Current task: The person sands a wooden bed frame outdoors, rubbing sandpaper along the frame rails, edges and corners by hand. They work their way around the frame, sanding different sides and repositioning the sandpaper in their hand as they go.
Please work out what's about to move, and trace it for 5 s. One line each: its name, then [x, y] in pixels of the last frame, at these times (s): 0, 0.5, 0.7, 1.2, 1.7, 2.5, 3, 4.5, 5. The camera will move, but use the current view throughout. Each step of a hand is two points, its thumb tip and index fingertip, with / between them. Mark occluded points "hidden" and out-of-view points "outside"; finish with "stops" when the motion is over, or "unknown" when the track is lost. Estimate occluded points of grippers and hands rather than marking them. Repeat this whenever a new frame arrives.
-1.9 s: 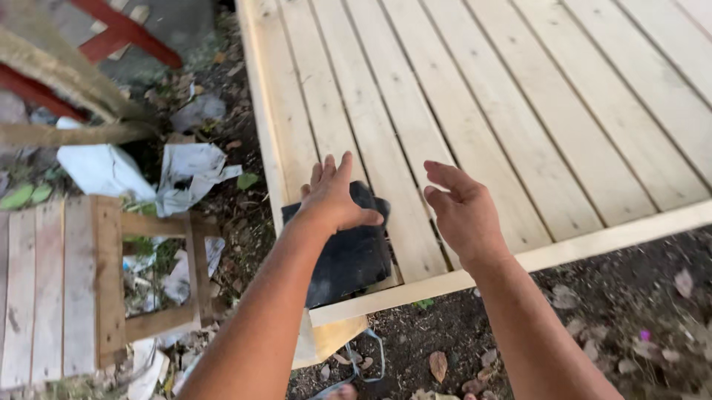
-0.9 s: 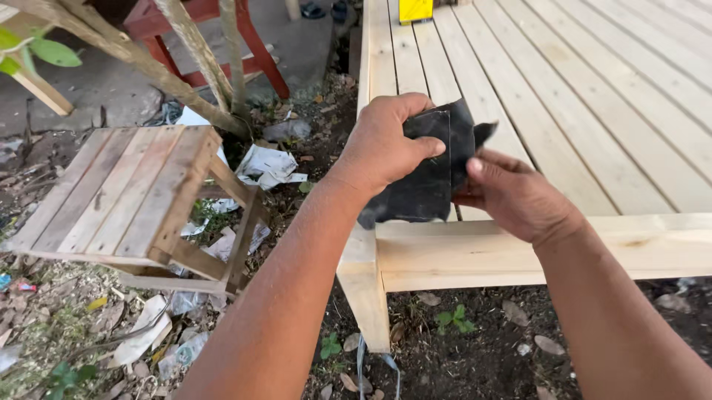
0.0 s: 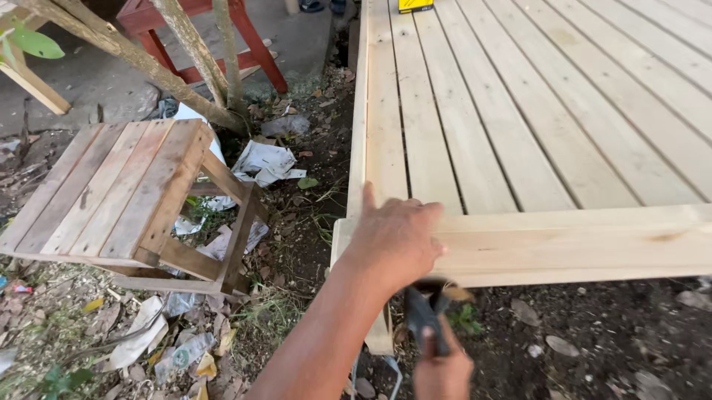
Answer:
folded black and tan sandpaper: [428, 311] [423, 336] hidden hidden hidden [428, 357] [416, 362] [418, 341] hidden
left hand: [442, 250]/[439, 209] [432, 258]/[423, 238] [429, 258]/[425, 240] [434, 262]/[430, 241] [433, 263]/[428, 240] [434, 261]/[428, 240] [433, 257]/[429, 242] [408, 264]/[393, 218] [404, 261]/[378, 230]
right hand: [431, 330]/[443, 315] [396, 311]/[401, 296] [387, 297]/[390, 286] [371, 281]/[375, 272] [376, 291]/[379, 281] [374, 299]/[376, 290] [377, 306]/[378, 296] [395, 312]/[395, 303] [395, 304]/[403, 288]

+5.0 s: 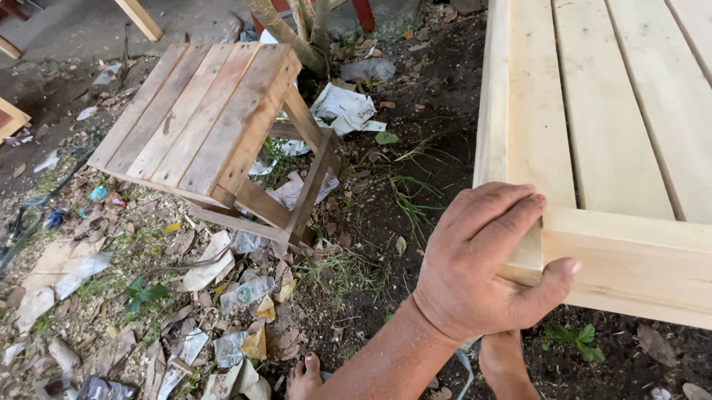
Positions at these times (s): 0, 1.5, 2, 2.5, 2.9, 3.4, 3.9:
folded black and tan sandpaper: hidden [505, 337] [529, 333] [521, 321] [616, 320] [652, 317] [548, 302]
left hand: [568, 263]/[531, 211] [574, 267]/[533, 217] [571, 263]/[531, 215] [558, 256]/[533, 206] [544, 244]/[528, 200] [538, 235]/[526, 192] [534, 237]/[524, 194]
right hand: [485, 294]/[494, 276] [483, 303]/[488, 290] [496, 310]/[494, 301] [503, 299]/[497, 289] [641, 305]/[609, 277] [671, 311]/[646, 291] [599, 291]/[578, 272]

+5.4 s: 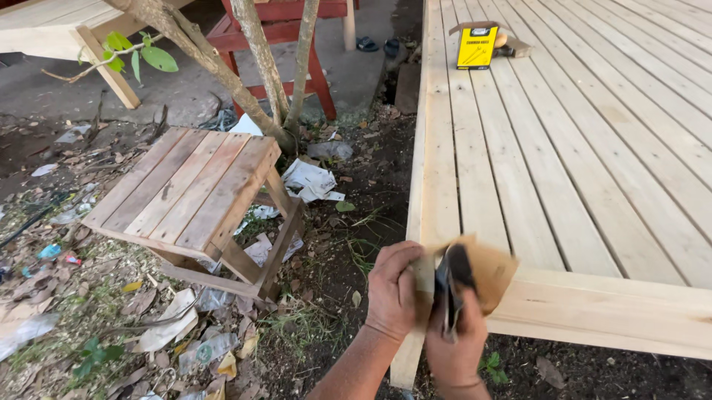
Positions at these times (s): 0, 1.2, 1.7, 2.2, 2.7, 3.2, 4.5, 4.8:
folded black and tan sandpaper: [465, 278] [467, 295] [473, 276] [465, 294] [460, 320] [469, 294] [448, 315] [438, 340]
right hand: [442, 297]/[446, 280] [445, 314]/[453, 302] [449, 304]/[451, 296] [444, 313]/[453, 287] [443, 330]/[450, 314] [446, 312]/[448, 298] [422, 340]/[443, 317] [425, 335]/[435, 324]

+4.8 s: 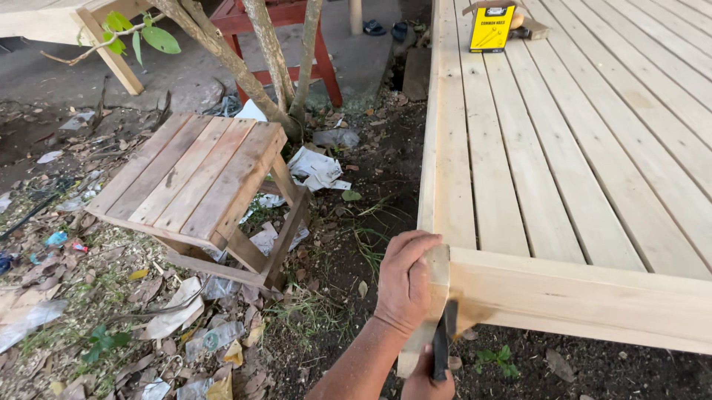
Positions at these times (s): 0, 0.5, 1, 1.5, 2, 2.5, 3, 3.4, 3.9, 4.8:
folded black and tan sandpaper: [447, 331] [451, 332] [470, 303] [474, 284] [469, 290] [463, 303] [459, 318] [460, 306] [445, 337] [452, 325]
right hand: [434, 326]/[444, 315] [440, 325]/[446, 316] [445, 320]/[450, 306] [448, 321]/[452, 306] [445, 319]/[450, 302] [444, 322]/[452, 308] [444, 326]/[455, 317] [440, 318]/[447, 314] [428, 327]/[439, 321] [436, 325]/[447, 333]

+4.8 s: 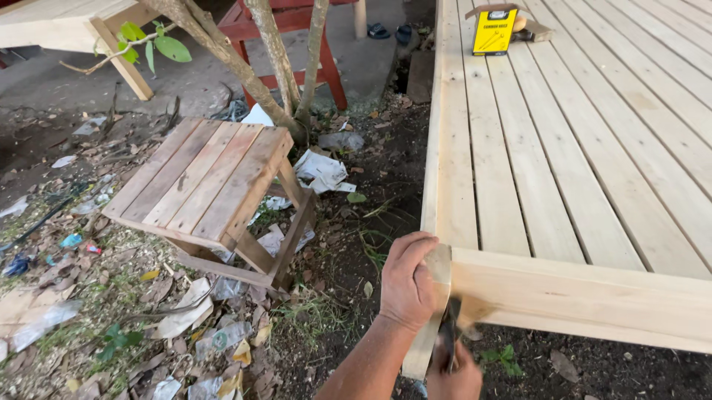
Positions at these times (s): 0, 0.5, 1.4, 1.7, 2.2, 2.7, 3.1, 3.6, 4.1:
folded black and tan sandpaper: [455, 326] [455, 334] [452, 345] [453, 355] [451, 358] [505, 339] [590, 356] [590, 352] [651, 351]
left hand: [419, 261]/[432, 240] [418, 264]/[431, 243] [419, 271]/[432, 247] [419, 269]/[434, 249] [415, 270]/[431, 249] [425, 254]/[431, 242] [498, 245]/[464, 268] [485, 244]/[454, 270] [487, 244]/[455, 268]
right hand: [439, 326]/[450, 334] [444, 326]/[451, 308] [436, 326]/[447, 314] [435, 331]/[441, 318] [447, 334]/[440, 324] [549, 331]/[523, 311] [589, 340]/[572, 322] [566, 343]/[558, 336] [647, 334]/[614, 322]

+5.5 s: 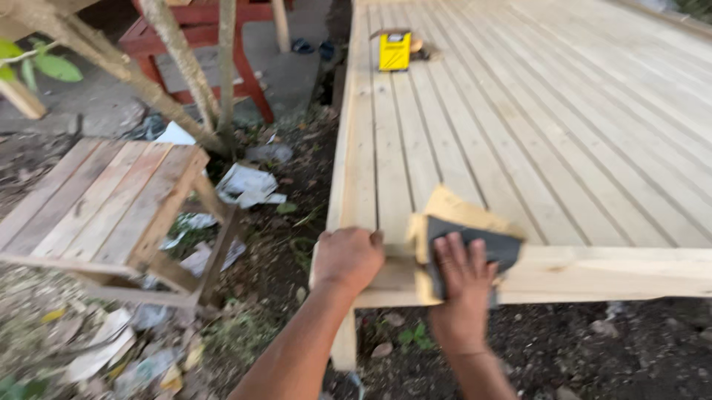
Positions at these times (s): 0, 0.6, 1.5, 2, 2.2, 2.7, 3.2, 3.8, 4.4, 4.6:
folded black and tan sandpaper: [465, 242] [398, 232] [316, 311] [315, 307] [321, 302] [324, 310] [320, 294] [340, 270] [290, 231] [309, 258]
left hand: [379, 232]/[368, 253] [348, 220]/[355, 193] [286, 336]/[265, 303] [311, 320]/[294, 297] [361, 310]/[336, 294] [349, 322]/[316, 318] [346, 300]/[317, 286] [384, 304]/[337, 245] [324, 244]/[307, 208] [346, 260]/[332, 238]
right hand: [458, 286]/[448, 243] [391, 258]/[390, 234] [404, 219]/[407, 219] [388, 227]/[401, 250] [388, 229]/[402, 252] [387, 229]/[392, 235] [347, 288]/[346, 284] [363, 255]/[350, 269] [385, 214]/[385, 210] [393, 239]/[391, 235]

